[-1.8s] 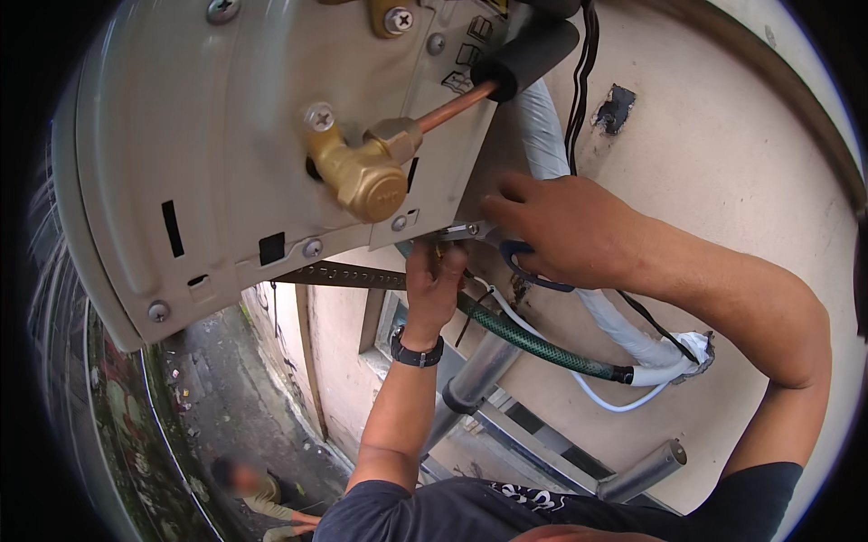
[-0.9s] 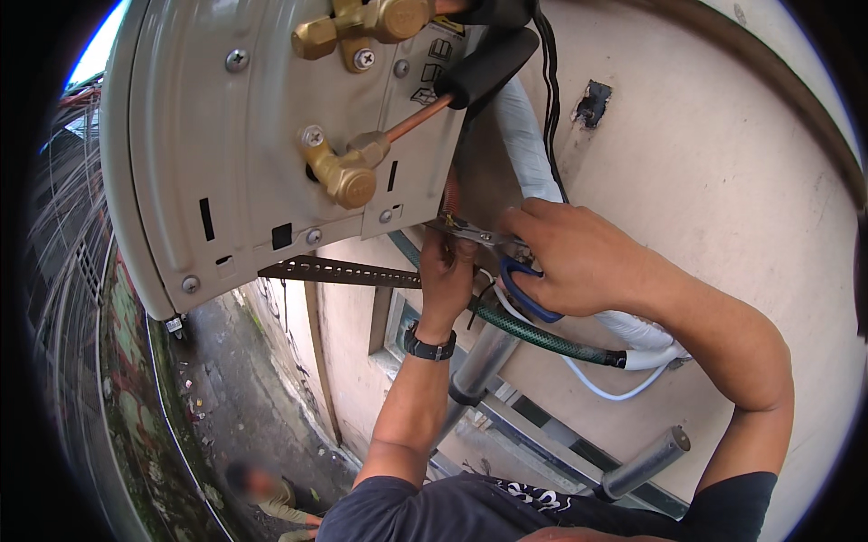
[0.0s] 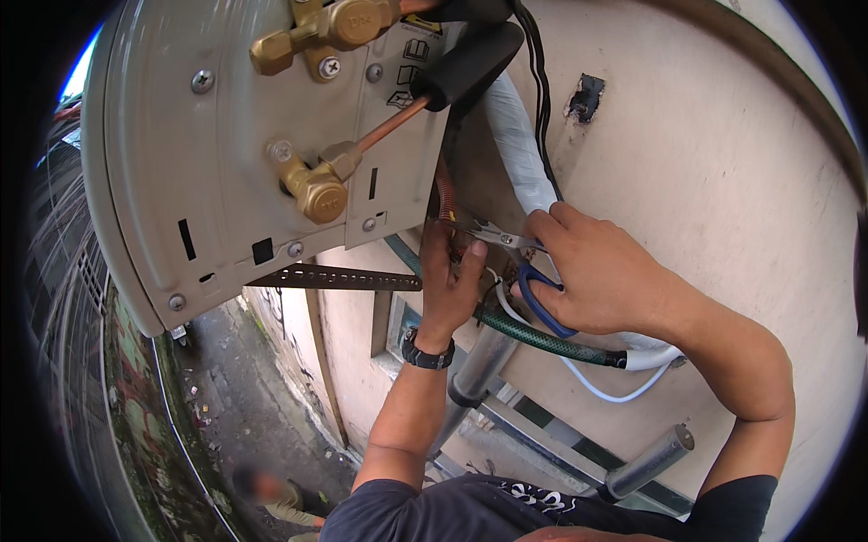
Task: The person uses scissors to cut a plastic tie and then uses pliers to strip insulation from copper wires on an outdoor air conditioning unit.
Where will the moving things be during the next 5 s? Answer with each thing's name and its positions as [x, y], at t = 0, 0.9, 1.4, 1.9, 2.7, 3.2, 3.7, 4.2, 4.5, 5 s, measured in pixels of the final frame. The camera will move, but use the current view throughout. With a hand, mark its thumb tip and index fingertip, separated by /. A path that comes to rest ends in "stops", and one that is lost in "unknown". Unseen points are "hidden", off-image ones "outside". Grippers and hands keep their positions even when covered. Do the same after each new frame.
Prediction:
blue-handled scissors: [521, 249] [526, 215] [643, 233] [808, 457] [660, 378] [561, 298] [535, 281] stops
white electrical cable with copper wire ends: [517, 314] [516, 318] [510, 317] [492, 324] [496, 310] [521, 315] stops
orange corrugated conduit: [446, 196] [445, 202] [445, 217] [428, 200] [437, 216] stops
left hand: [482, 244]/[464, 239] [477, 237]/[460, 241] [417, 232]/[441, 247] [386, 233]/[401, 240] [457, 305]/[459, 290] [483, 274]/[484, 265] [493, 263]/[494, 268] stops
right hand: [535, 273]/[546, 237] [526, 240]/[545, 213] [644, 275]/[660, 233] unknown

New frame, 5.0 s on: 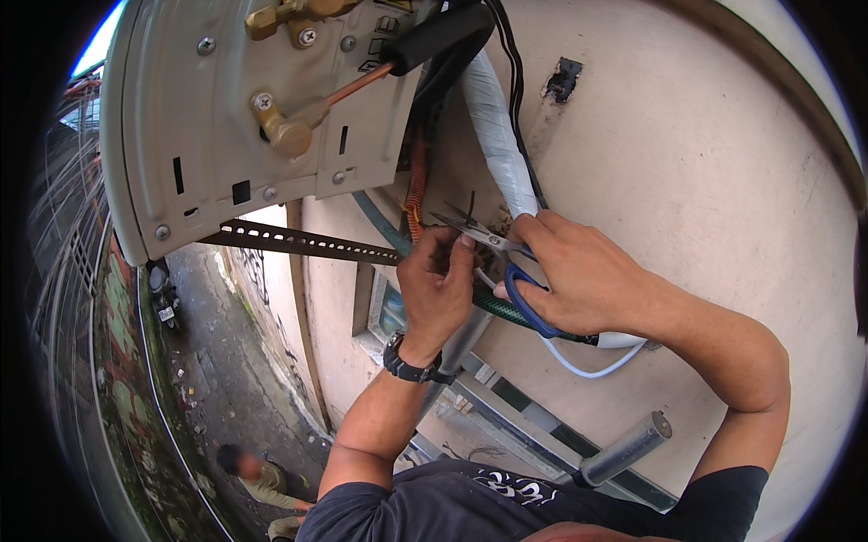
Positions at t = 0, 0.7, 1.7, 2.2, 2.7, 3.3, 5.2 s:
blue-handled scissors: [506, 249] [505, 247] [508, 247] [511, 243] [509, 243] [515, 245] [532, 239]
white electrical cable with copper wire ends: [488, 282] [488, 281] [498, 291] [497, 289] [497, 288] [500, 295] [511, 286]
left hand: [468, 235]/[463, 238] [464, 237]/[464, 244] [467, 237]/[461, 238] [465, 236]/[467, 241] [467, 232]/[466, 241] [473, 235]/[467, 242] [463, 219]/[465, 211]
right hand: [517, 282]/[528, 238] [520, 279]/[526, 234] [524, 282]/[534, 236] [528, 278]/[533, 229] [523, 280]/[531, 230] [529, 283]/[538, 237] [544, 281]/[552, 226]

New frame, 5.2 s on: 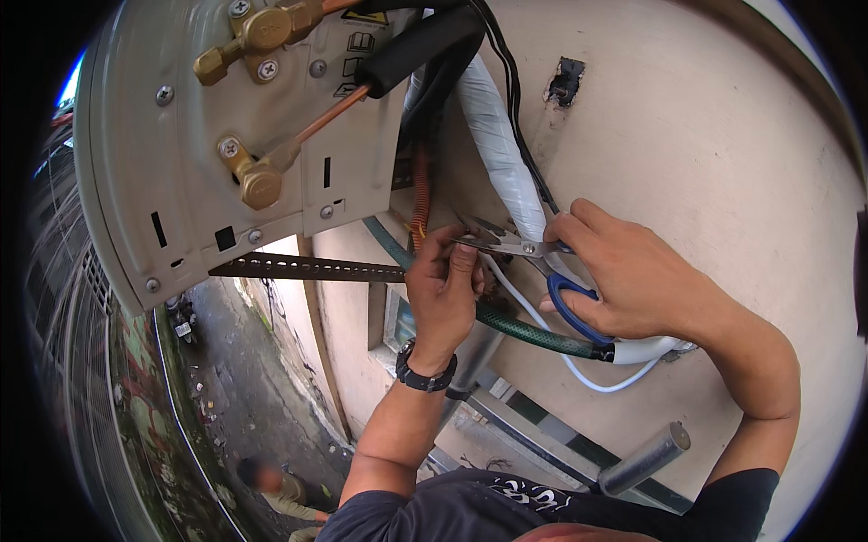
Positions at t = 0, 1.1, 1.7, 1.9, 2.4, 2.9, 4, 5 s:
blue-handled scissors: [540, 256] [617, 186] [621, 193] [615, 207] [614, 228] [562, 272] [516, 250] [505, 244]
white electrical cable with copper wire ends: [522, 301] [482, 302] [482, 302] [482, 302] [480, 300] [501, 308] [508, 301] [500, 281]
left hand: [467, 237]/[470, 227] [459, 404]/[464, 406] [433, 328]/[427, 312] [441, 311]/[428, 290] [454, 283]/[443, 268] [471, 272]/[474, 262] [487, 250]/[483, 251] [568, 324]/[472, 242]
right hand: [553, 301]/[561, 240] [612, 240]/[637, 165] [623, 248]/[651, 186] [616, 262]/[648, 199] [619, 283]/[642, 219] [573, 324]/[592, 261] [538, 285]/[549, 228] [530, 276]/[542, 222]

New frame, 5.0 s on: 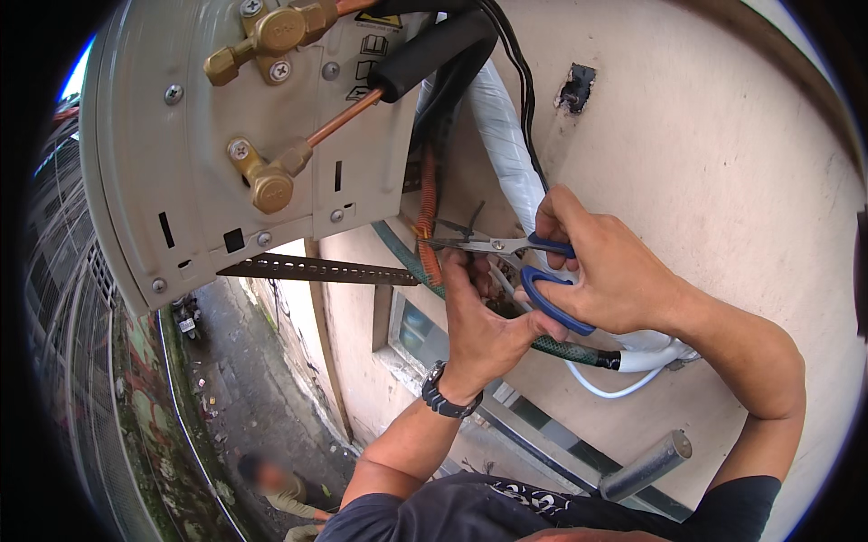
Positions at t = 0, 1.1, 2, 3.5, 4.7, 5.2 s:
blue-handled scissors: [513, 251] [550, 263] [527, 261] [570, 239] [548, 245] [551, 244]
white electrical cable with copper wire ends: [507, 287] [533, 298] [519, 304] [535, 303] [525, 298] [523, 291]
left hand: [574, 332]/[480, 248] [562, 335]/[495, 240] [483, 252]/[483, 242] [496, 263]/[487, 252] [586, 311]/[499, 249] [579, 307]/[502, 255]
right hand: [538, 284]/[550, 229] [567, 313]/[583, 249] [551, 297]/[557, 239] [576, 286]/[606, 234] [560, 277]/[589, 227] [555, 277]/[598, 230]

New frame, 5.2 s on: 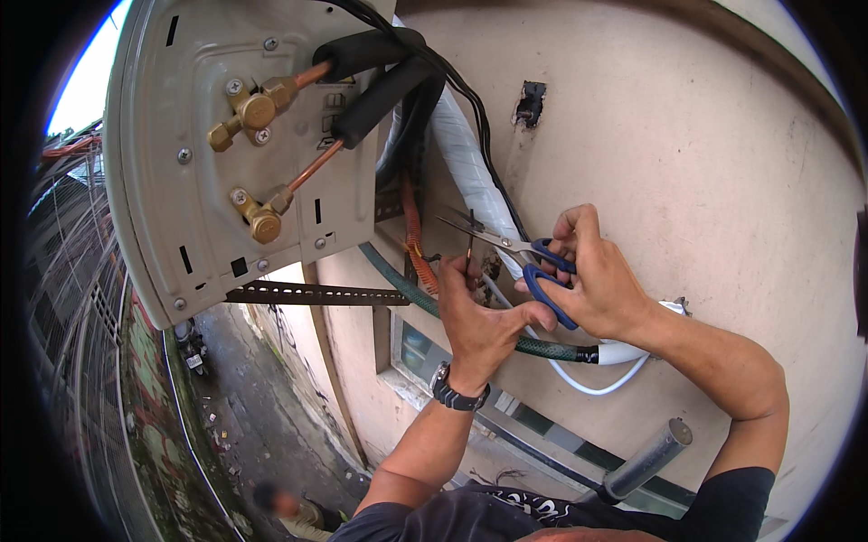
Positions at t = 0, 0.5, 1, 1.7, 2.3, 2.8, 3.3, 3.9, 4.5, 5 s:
blue-handled scissors: [518, 251] [526, 246] [554, 243] [536, 246] [521, 243] [524, 241] [564, 186] [796, 375] [625, 539] [592, 510]
white electrical cable with copper wire ends: [502, 298] [503, 295] [516, 311] [518, 320] [515, 298] [516, 292] [537, 323] [519, 323] [503, 346] [479, 319]
left hand: [554, 307]/[477, 266] [561, 304]/[479, 265] [479, 264]/[466, 246] [484, 262]/[484, 259] [570, 318]/[479, 257] [564, 306]/[478, 264] [560, 292]/[484, 272] [442, 276]/[429, 251] [435, 276]/[420, 274] [414, 274]/[392, 270]
right hand: [525, 281]/[561, 233] [530, 279]/[564, 236] [553, 293]/[578, 235] [550, 285]/[561, 232] [532, 275]/[555, 227] [532, 272]/[566, 229] [538, 225]/[579, 202] [784, 403]/[799, 359] [630, 532]/[621, 539] [588, 500]/[590, 513]

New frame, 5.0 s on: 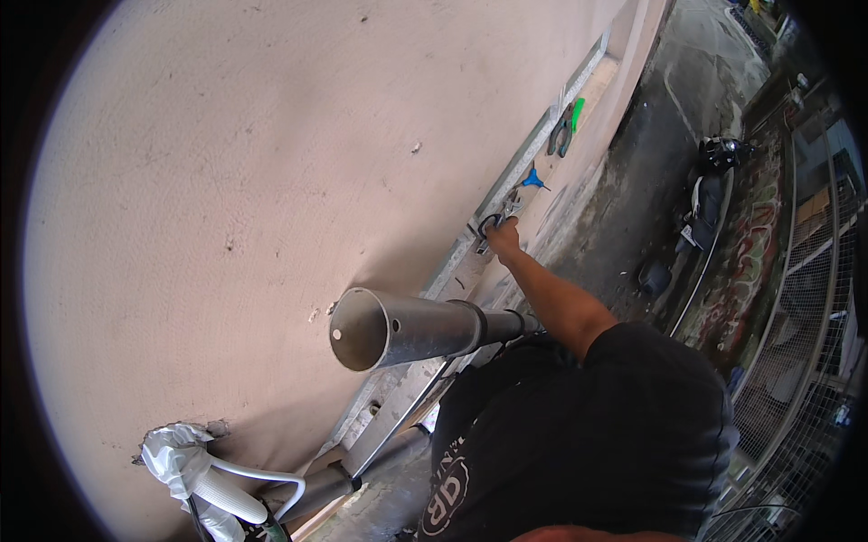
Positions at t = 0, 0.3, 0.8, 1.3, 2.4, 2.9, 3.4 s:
teal-handled pliers: [560, 133] [560, 133] [560, 133] [588, 144] hidden outside hidden
white electrical cable with copper wire ends: [264, 474] [265, 483] [261, 481] [284, 505] [274, 513] [271, 528] [272, 541]
right hand: [486, 225]/[505, 220] [481, 238]/[496, 226] [519, 185]/[531, 180] [568, 140]/[577, 147] [553, 96]/[553, 92] [723, 3]/outside unknown

